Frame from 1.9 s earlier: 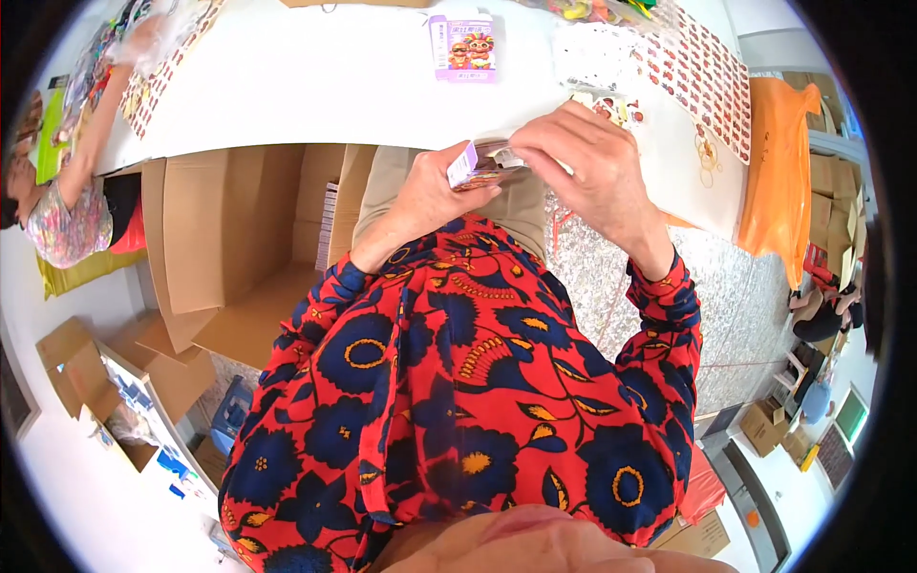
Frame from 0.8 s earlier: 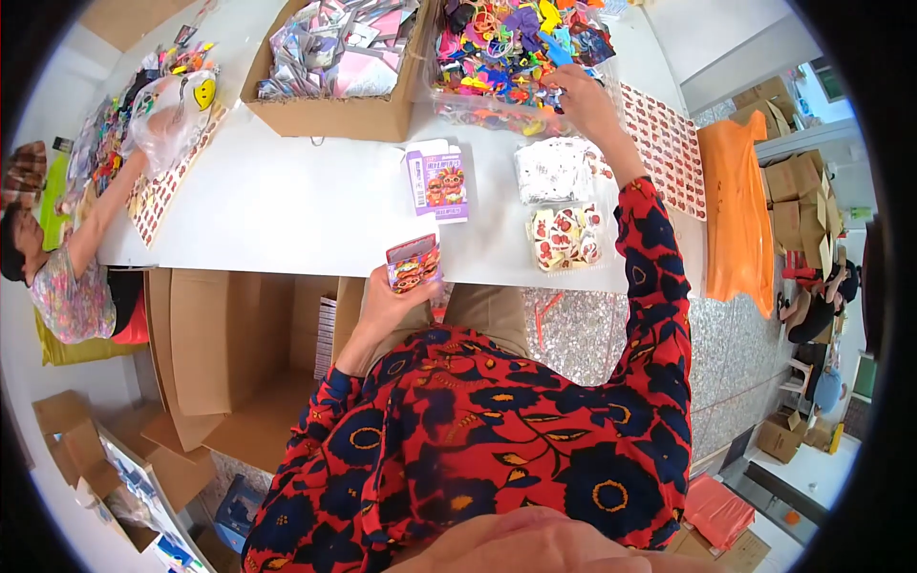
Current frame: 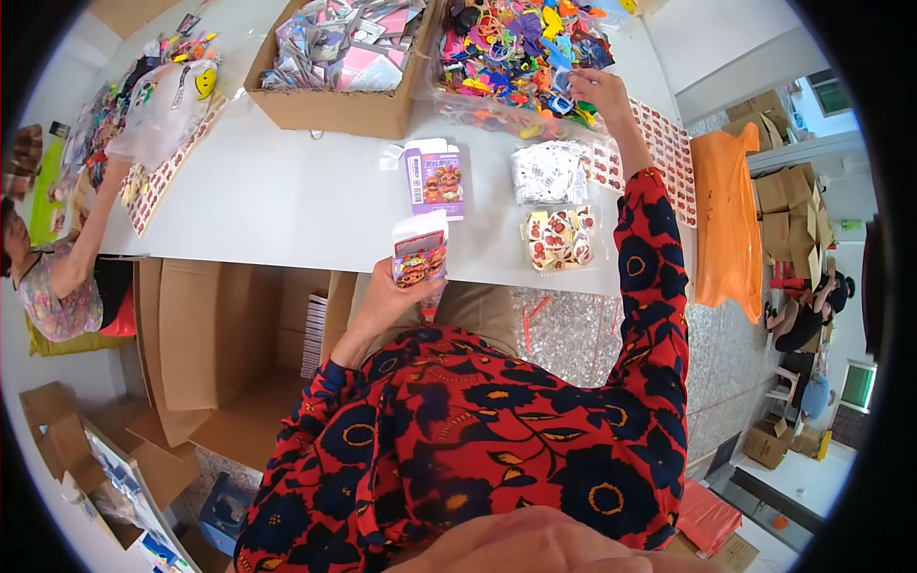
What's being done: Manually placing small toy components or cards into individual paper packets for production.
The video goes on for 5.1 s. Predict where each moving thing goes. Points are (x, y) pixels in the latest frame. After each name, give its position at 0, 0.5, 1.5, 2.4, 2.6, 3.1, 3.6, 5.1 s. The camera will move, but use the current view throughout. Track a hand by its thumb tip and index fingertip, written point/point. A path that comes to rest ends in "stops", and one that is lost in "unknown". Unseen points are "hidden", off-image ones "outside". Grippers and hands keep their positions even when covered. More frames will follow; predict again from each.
purple cartoon paper box: (420, 256) (421, 258) (434, 266) (427, 277) (439, 281) (424, 268) (425, 284) (430, 280)
small blue plastic toy: (562, 79) (560, 82) (452, 251) hidden hidden hidden hidden hidden
left hand: (437, 281)/(434, 268) (440, 285)/(439, 270) (455, 296)/(450, 264) (450, 297)/(449, 266) (457, 301)/(453, 269) (450, 288)/(442, 255) (448, 309)/(445, 276) (430, 297)/(401, 239)
right hand: (568, 76)/(566, 75) (568, 73)/(562, 74) (468, 234)/(451, 227) (464, 285)/(440, 258) (463, 300)/(433, 283) (442, 280)/(450, 226) (448, 291)/(443, 246) (452, 285)/(450, 245)

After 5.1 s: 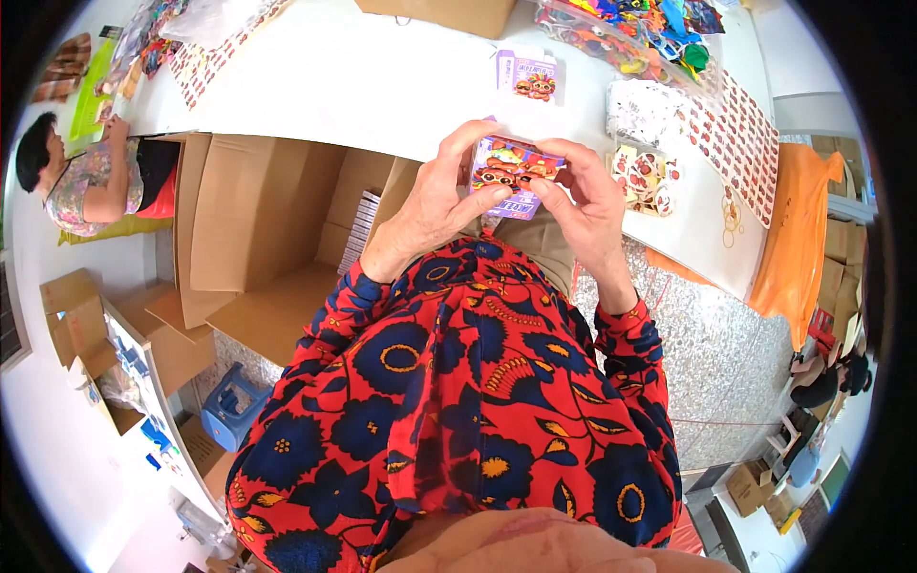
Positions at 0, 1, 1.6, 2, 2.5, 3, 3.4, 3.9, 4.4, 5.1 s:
purple cartoon paper box: (510, 175) (503, 183) (504, 189) (506, 189) (502, 178) (506, 182) (510, 188) (514, 196) (500, 196) (504, 216)
left hand: (504, 196)/(486, 125) (508, 202)/(491, 136) (514, 222)/(521, 193) (518, 222)/(525, 195) (513, 206)/(519, 177) (520, 210)/(524, 187) (522, 217)/(524, 195) (525, 226)/(529, 201) (512, 223)/(518, 201) (515, 244)/(520, 223)
right hand: (533, 186)/(540, 142) (525, 195)/(529, 160) (530, 212)/(506, 160) (527, 211)/(499, 160) (535, 188)/(539, 146) (524, 183)/(509, 140) (547, 169)/(522, 154) (539, 177)/(522, 163) (535, 194)/(510, 165) (519, 228)/(494, 180)

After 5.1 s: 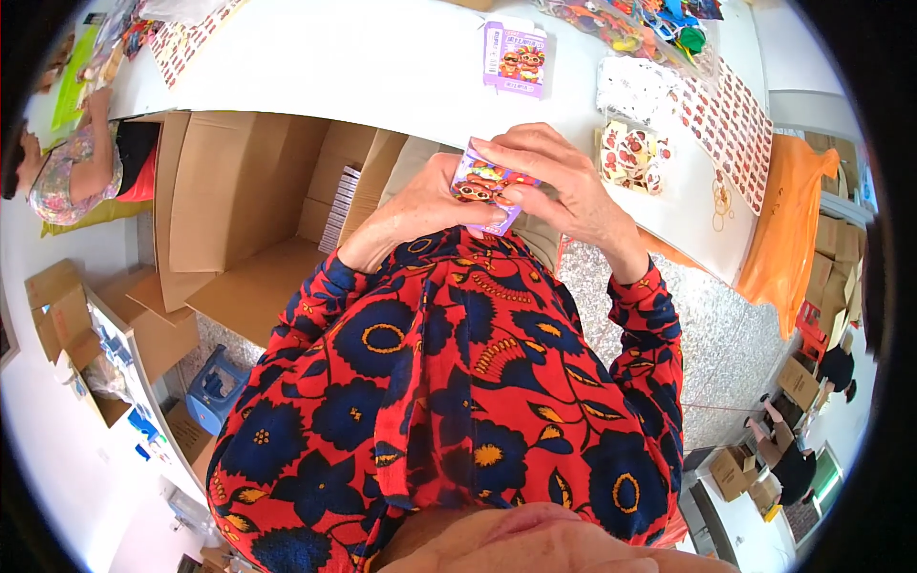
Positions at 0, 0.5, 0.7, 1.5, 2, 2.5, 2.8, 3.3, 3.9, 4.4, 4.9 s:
purple cartoon paper box: (490, 186) (496, 166) (495, 162) (503, 172) (494, 167) (469, 118) (339, 58) (296, 53) stops
purple cartoon paper box: (516, 57) (516, 57) (516, 57) (516, 57) (516, 57) (516, 57) (516, 57) (516, 57) (517, 62) (523, 83) (523, 118)
left hand: (501, 216)/(507, 195) (499, 199)/(507, 168) (501, 196)/(507, 164) (482, 163)/(489, 144) (477, 153)/(482, 132) (457, 120)/(441, 87) (328, 60)/(315, 48) (399, 57)/(387, 33) (506, 101)/(485, 47) (521, 114)/(523, 71) (527, 148)/(552, 104)
right hand: (506, 199)/(480, 148) (525, 178)/(509, 120) (513, 184)/(503, 132) (516, 169)/(514, 136) (512, 158)/(508, 129) (521, 128)/(522, 97) (530, 151)/(526, 128) (539, 85)/(542, 64) (525, 48)/(529, 37) (551, 74)/(560, 67) (574, 99)/(589, 61)

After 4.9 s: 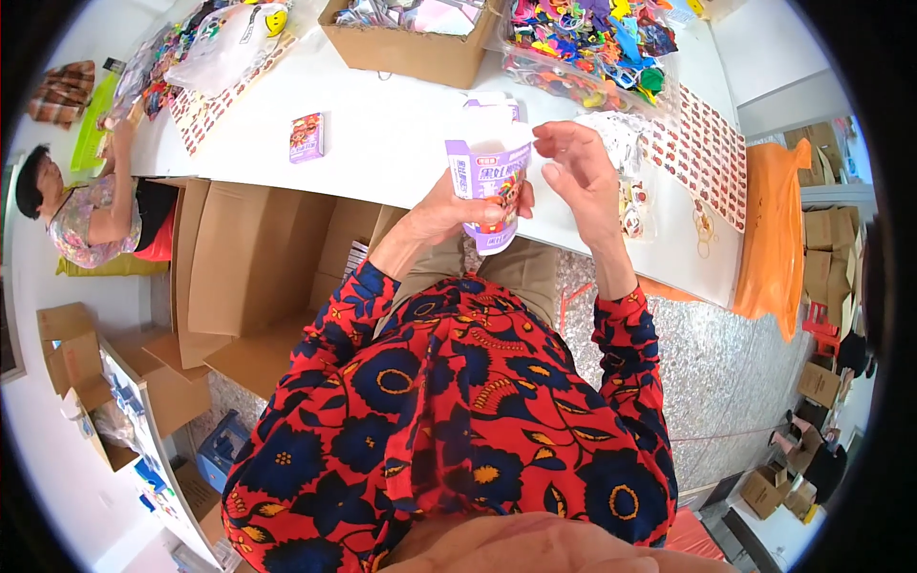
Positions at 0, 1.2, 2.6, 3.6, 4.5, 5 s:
purple cartoon paper box: (490, 186) (489, 166) (482, 173) (480, 184) (472, 192) (468, 205)
left hand: (502, 211)/(522, 169) (518, 198)/(474, 141) (499, 194)/(463, 145) (485, 201)/(461, 144) (483, 210)/(453, 150) (494, 221)/(445, 160)
right hand: (539, 162)/(548, 125) (503, 192)/(522, 146) (492, 198)/(502, 166) (507, 178)/(494, 151) (504, 185)/(485, 160) (494, 198)/(486, 177)

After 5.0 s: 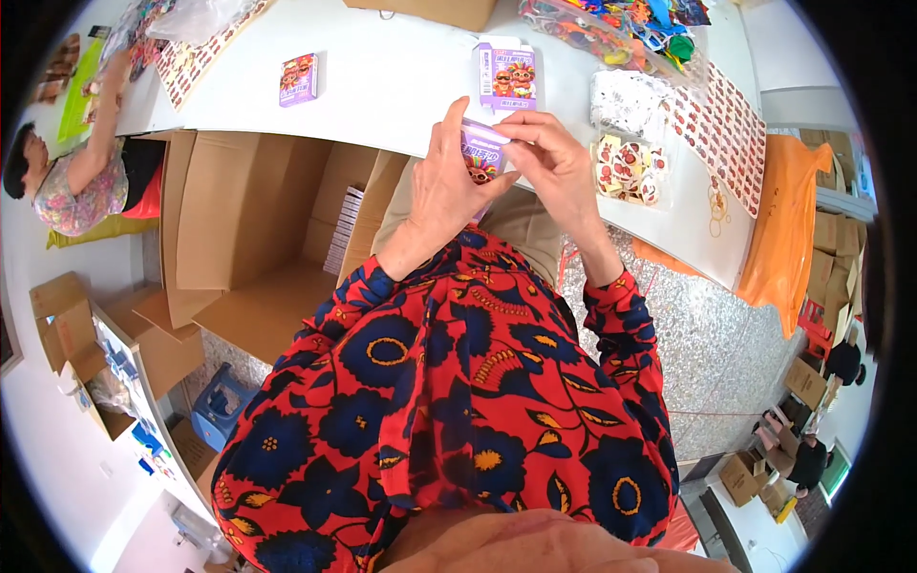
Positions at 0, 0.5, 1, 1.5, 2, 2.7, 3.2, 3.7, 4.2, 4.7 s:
purple cartoon paper box: (483, 155) (483, 217) (479, 227) (480, 241) (492, 231) (519, 145) (510, 148) (506, 153) (504, 153) (492, 142)
left hand: (506, 174)/(456, 103) (474, 172)/(466, 164) (479, 180)/(477, 182) (485, 196)/(476, 195) (502, 250)/(463, 185) (524, 165)/(504, 99) (512, 173)/(505, 104) (504, 176)/(501, 110) (495, 174)/(496, 111) (494, 161)/(484, 100)
right hand: (509, 149)/(502, 125) (502, 194)/(493, 161) (500, 209)/(493, 174) (500, 222)/(492, 192) (515, 211)/(511, 202) (549, 159)/(552, 145) (533, 143)/(525, 117) (521, 145)/(520, 126) (513, 137)/(513, 124) (518, 144)/(510, 106)

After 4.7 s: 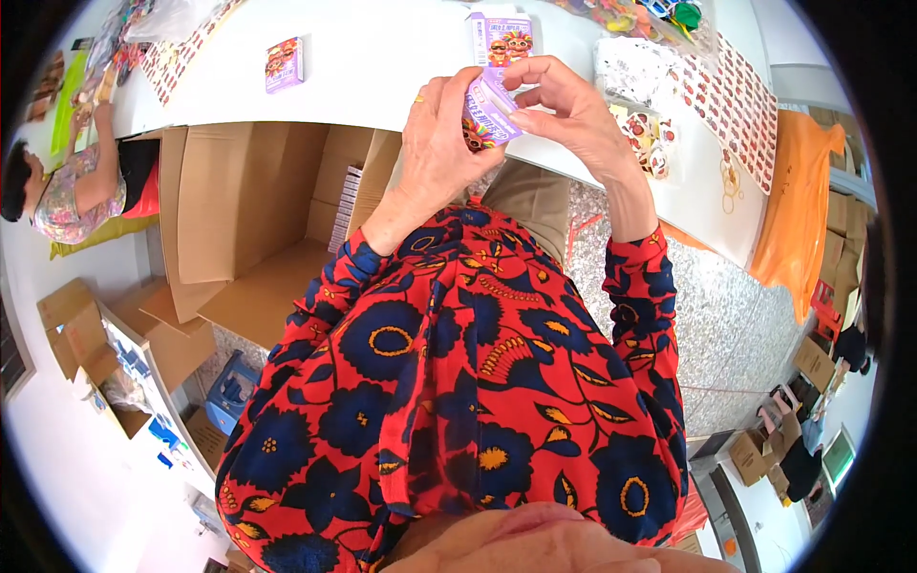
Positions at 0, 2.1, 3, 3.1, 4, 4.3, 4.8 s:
purple cartoon paper box: (487, 116) (499, 223) (518, 148) (517, 145) (499, 133) (499, 134) (495, 127)
left hand: (491, 136)/(475, 72) (491, 211)/(493, 158) (503, 177)/(495, 100) (499, 172)/(491, 96) (493, 155)/(474, 89) (495, 159)/(474, 93) (487, 156)/(464, 88)
right hand: (515, 117)/(504, 77) (525, 190)/(519, 177) (544, 134)/(547, 118) (533, 127)/(529, 105) (532, 115)/(507, 87) (542, 130)/(509, 103) (534, 130)/(518, 109)

